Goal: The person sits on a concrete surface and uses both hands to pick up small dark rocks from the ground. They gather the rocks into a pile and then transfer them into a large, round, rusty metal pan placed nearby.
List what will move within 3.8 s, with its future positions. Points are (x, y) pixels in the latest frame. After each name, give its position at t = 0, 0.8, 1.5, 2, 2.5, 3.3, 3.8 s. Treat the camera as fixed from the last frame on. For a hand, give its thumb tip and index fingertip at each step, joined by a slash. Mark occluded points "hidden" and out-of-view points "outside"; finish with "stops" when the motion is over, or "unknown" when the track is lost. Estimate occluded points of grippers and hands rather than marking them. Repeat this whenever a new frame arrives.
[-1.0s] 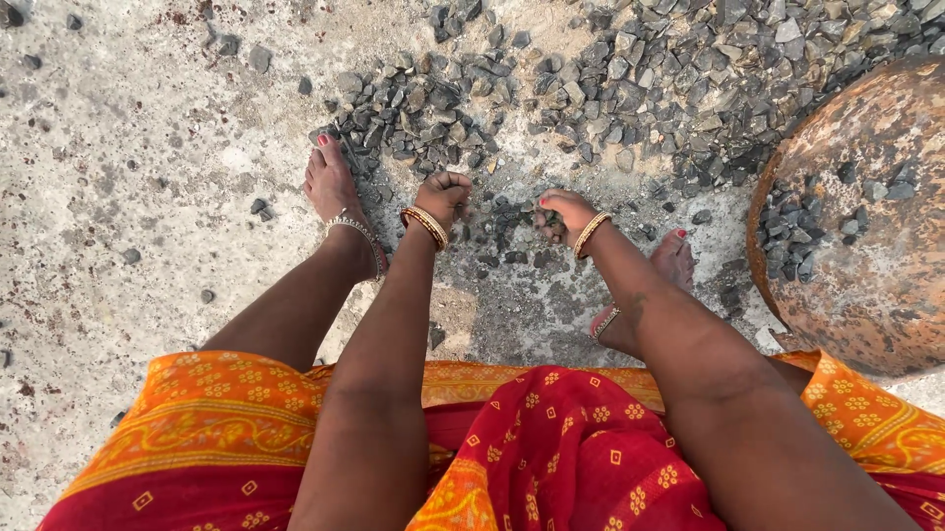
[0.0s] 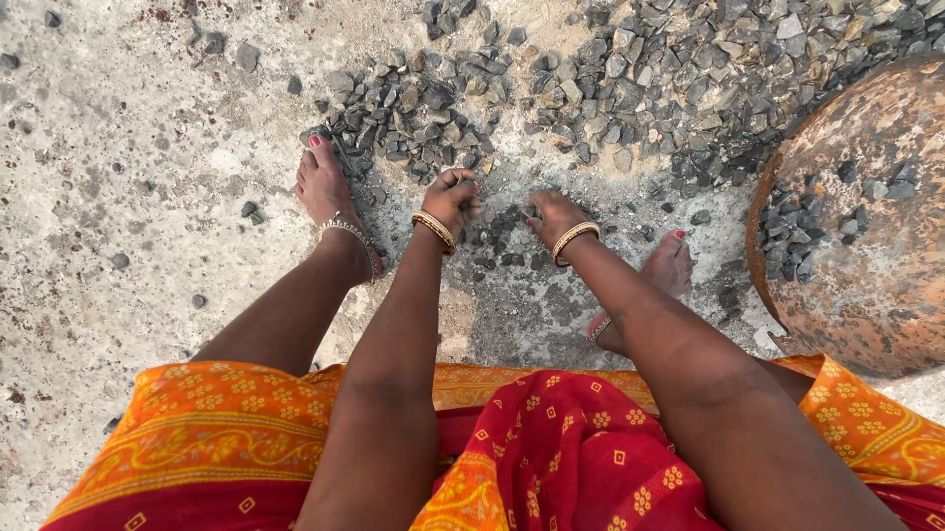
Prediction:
handful of small dark rocks: (533, 215) (583, 187) (544, 203) (591, 198) (583, 199) (583, 200) (607, 167)
handful of small dark rocks: (467, 193) (481, 188) (494, 183) (495, 184) (495, 185) (502, 190) hidden
left hand: (475, 183)/(472, 182) (493, 225)/(507, 216) (518, 188)/(515, 186) (505, 226)/(511, 212) (518, 195)/(515, 186) (507, 183)/(517, 174) (530, 182)/(530, 171)
right hand: (533, 225)/(532, 206) (588, 167)/(574, 178) (544, 213)/(552, 198) (586, 165)/(578, 178) (569, 197)/(575, 198) (569, 204)/(578, 199) (587, 166)/(586, 163)

